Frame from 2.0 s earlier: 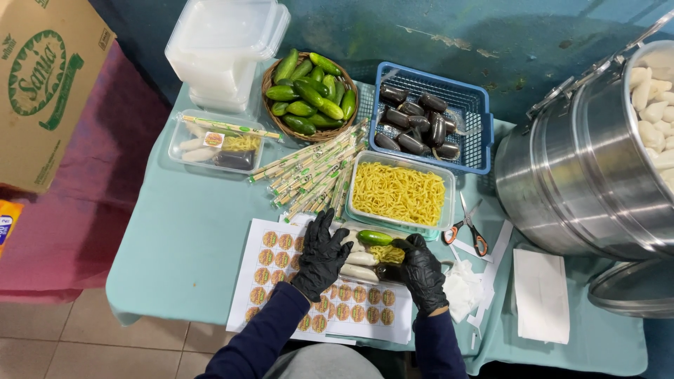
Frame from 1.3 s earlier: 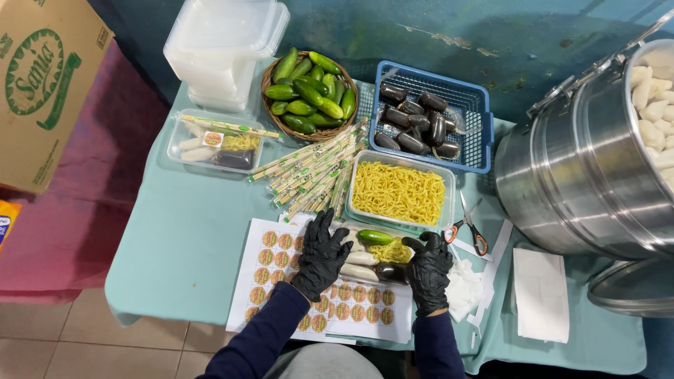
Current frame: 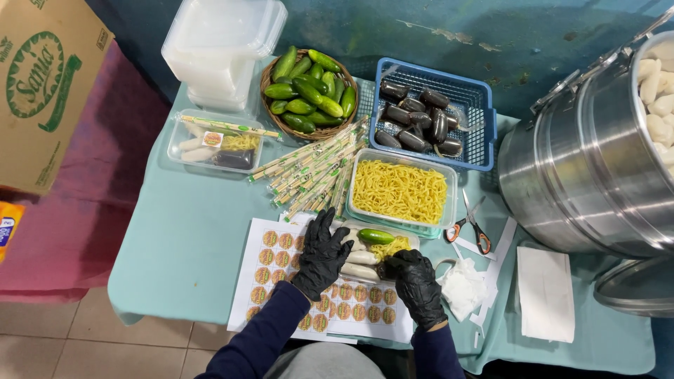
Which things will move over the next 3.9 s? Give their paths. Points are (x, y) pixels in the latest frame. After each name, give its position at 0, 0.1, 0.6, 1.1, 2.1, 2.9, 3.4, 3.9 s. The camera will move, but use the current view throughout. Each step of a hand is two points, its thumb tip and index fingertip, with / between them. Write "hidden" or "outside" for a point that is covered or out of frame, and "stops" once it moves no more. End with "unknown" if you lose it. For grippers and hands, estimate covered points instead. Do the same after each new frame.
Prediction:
right hand: (398, 267)/(386, 259) (398, 276)/(382, 259) (398, 270)/(390, 246) (385, 270)/(383, 243) (365, 255)/(382, 240) (431, 263)/(412, 249) (418, 269)/(419, 247) (418, 267)/(420, 244)

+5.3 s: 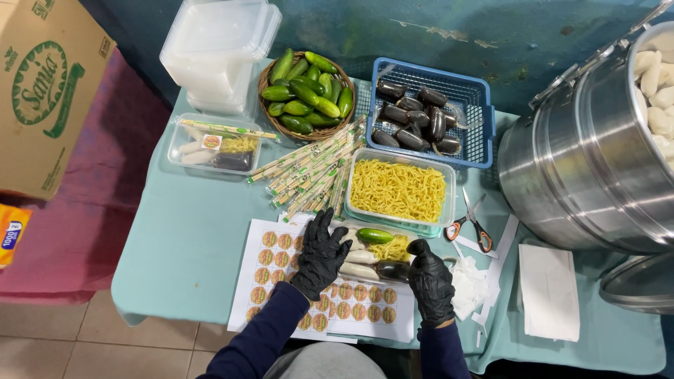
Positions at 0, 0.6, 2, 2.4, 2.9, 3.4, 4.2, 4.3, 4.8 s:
left hand: (348, 242)/(346, 231) (372, 260)/(387, 241) (383, 270)/(387, 250) (387, 285)/(393, 261) (384, 277)/(380, 239) (390, 279)/(372, 230) (388, 281)/(376, 238) (382, 275)/(373, 238) (347, 265)/(345, 237)
right hand: (421, 267)/(410, 247) (407, 257)/(398, 237) (416, 252)/(404, 239) (418, 260)/(413, 247) (409, 261)/(400, 251) (405, 262)/(403, 247) (414, 256)/(412, 248) (413, 257)/(413, 248) (418, 251)/(409, 245)

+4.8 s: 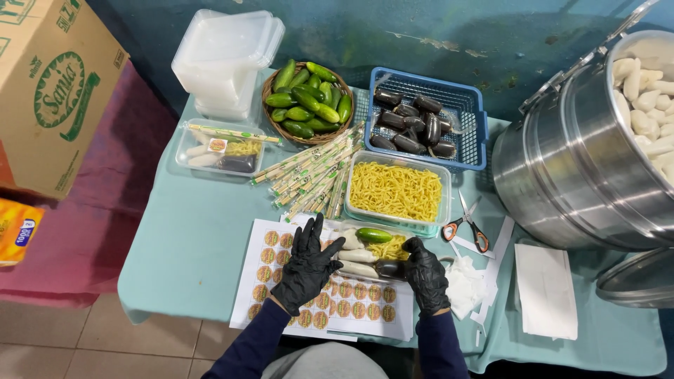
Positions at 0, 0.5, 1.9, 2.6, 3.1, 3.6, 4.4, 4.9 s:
clear plastic food box with cucumber, noodles and fish cakes: (370, 252) (371, 252) (370, 250) (334, 249) (331, 250) (367, 253) (360, 251) (360, 251)
clear plastic lid: hidden hidden hidden (388, 261) (407, 267) (465, 278) (360, 248) (357, 237)
small portion of yellow noodles: (389, 248) (389, 248) (389, 248) (351, 241) (349, 241) (385, 247) stops
left hand: (347, 261)/(345, 235) (340, 261)/(343, 234) (341, 252)/(333, 250) (291, 259)/(290, 247) (291, 257)/(293, 245) (335, 255)/(332, 242) (340, 270)/(337, 234) (336, 270)/(332, 231)
right hand: (416, 250)/(408, 244) (403, 253)/(403, 239) (412, 258)/(418, 255) (410, 255)/(419, 259) (449, 265)/(454, 261) (482, 293)/(494, 290) (380, 314)/(372, 308) (408, 285)/(427, 262)

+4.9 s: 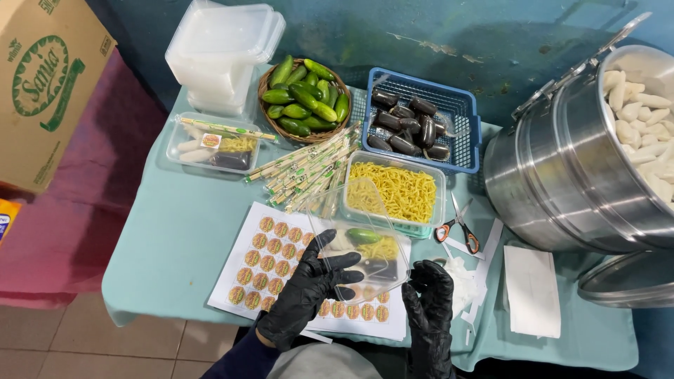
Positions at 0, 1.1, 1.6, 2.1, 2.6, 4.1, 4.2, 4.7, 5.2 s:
clear plastic lid: (358, 240) (367, 255) stops
left hand: (339, 273)/(333, 233) (331, 265)/(324, 236) (328, 268)/(317, 242) (329, 269)/(320, 243) (325, 264)/(321, 233) (366, 258)/(358, 225) (365, 257)/(358, 226) (366, 257)/(362, 226) (366, 257)/(365, 228)
right hand: (407, 288)/(426, 266) (420, 266)/(430, 246) (407, 263)/(406, 245) (409, 262)/(405, 247) (402, 268)/(401, 240) (386, 257)/(400, 233) (387, 249)/(395, 232) (384, 248)/(394, 228) (380, 249)/(390, 228)

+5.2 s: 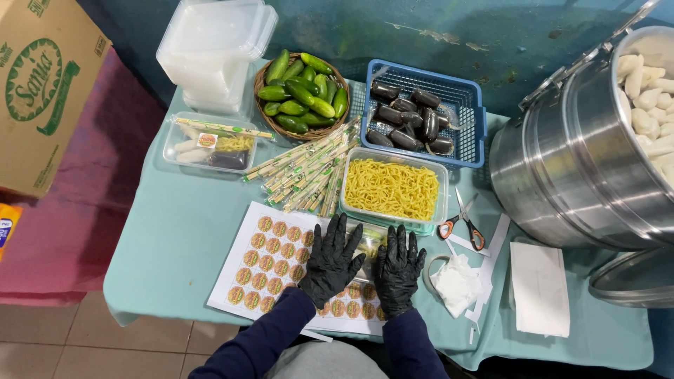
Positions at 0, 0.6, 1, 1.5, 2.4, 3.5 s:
left hand: (365, 257)/(364, 228) (366, 259)/(369, 231) (365, 259)/(368, 231) (366, 257)/(366, 229) (367, 257)/(358, 225) (350, 249)/(340, 218)
right hand: (379, 248)/(389, 227) (367, 250)/(376, 228) (365, 249)/(373, 227) (370, 246)/(389, 227) (381, 251)/(392, 230) (402, 261)/(403, 237)

